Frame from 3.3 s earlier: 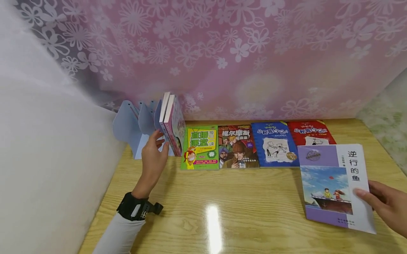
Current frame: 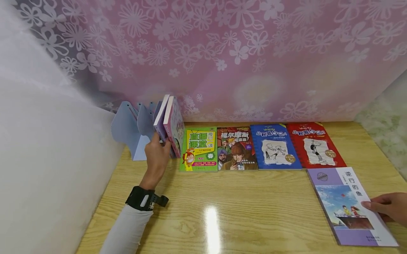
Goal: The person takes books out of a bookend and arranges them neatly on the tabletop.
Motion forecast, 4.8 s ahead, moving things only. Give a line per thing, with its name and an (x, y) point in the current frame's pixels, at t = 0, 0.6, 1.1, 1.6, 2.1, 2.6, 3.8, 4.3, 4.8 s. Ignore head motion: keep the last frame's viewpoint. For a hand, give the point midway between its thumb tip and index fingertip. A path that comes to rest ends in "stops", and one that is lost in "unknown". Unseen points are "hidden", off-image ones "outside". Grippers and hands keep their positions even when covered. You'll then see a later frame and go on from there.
lavender book with a red deer: (162, 126) (161, 128) (161, 132) (158, 140) (156, 146) (152, 153) (191, 161) (210, 166) (225, 172)
left hand: (170, 133) (167, 136) (164, 141) (159, 149) (155, 154) (149, 163) (182, 168) (198, 171) (211, 176)

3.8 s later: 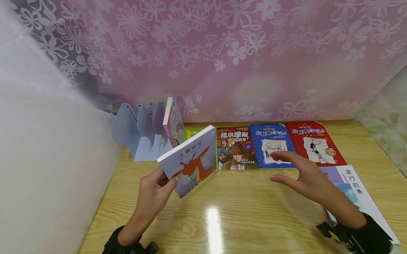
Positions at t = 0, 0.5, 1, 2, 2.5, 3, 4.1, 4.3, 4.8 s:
lavender book with a red deer: (190, 162) (209, 166) (224, 171) (240, 171) (256, 177) (264, 183) (280, 194) (283, 198) (287, 201)
left hand: (182, 168) (198, 170) (210, 175) (210, 166) (184, 147) (171, 136) (178, 130) stops
right hand: (274, 166) (261, 164) (250, 167) (261, 168) (275, 173) (283, 179) (296, 186) (297, 190) (299, 193)

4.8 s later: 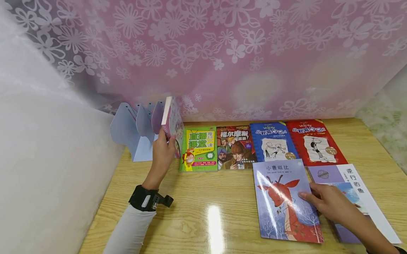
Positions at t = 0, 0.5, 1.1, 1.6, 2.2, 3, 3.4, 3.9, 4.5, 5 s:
lavender book with a red deer: (287, 201) (290, 203) (292, 203) stops
pink and white book with balloons: (172, 126) (172, 127) (172, 127) (172, 128) (171, 131) (168, 135) (167, 138) (166, 140) (165, 146) (162, 153)
left hand: (176, 131) (176, 131) (176, 131) (176, 133) (175, 136) (172, 142) (171, 144) (170, 146) (168, 151) (164, 156)
right hand: (300, 193) (302, 195) (305, 196) (309, 201) (310, 201) (311, 201) (310, 202) (311, 201) (301, 181) (295, 171)

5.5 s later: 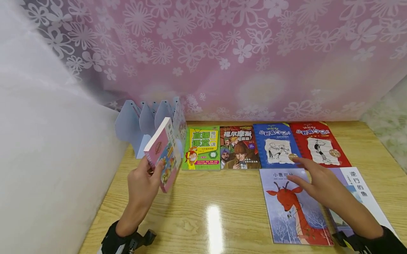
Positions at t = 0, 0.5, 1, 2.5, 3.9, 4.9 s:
pink and white book with balloons: (164, 155) (177, 156) (197, 159) (227, 177) (243, 200) hidden
left hand: (164, 159) (173, 159) (189, 160) (212, 163) (200, 158) unknown
right hand: (292, 168) (279, 165) (263, 163) (248, 177) (261, 198) unknown

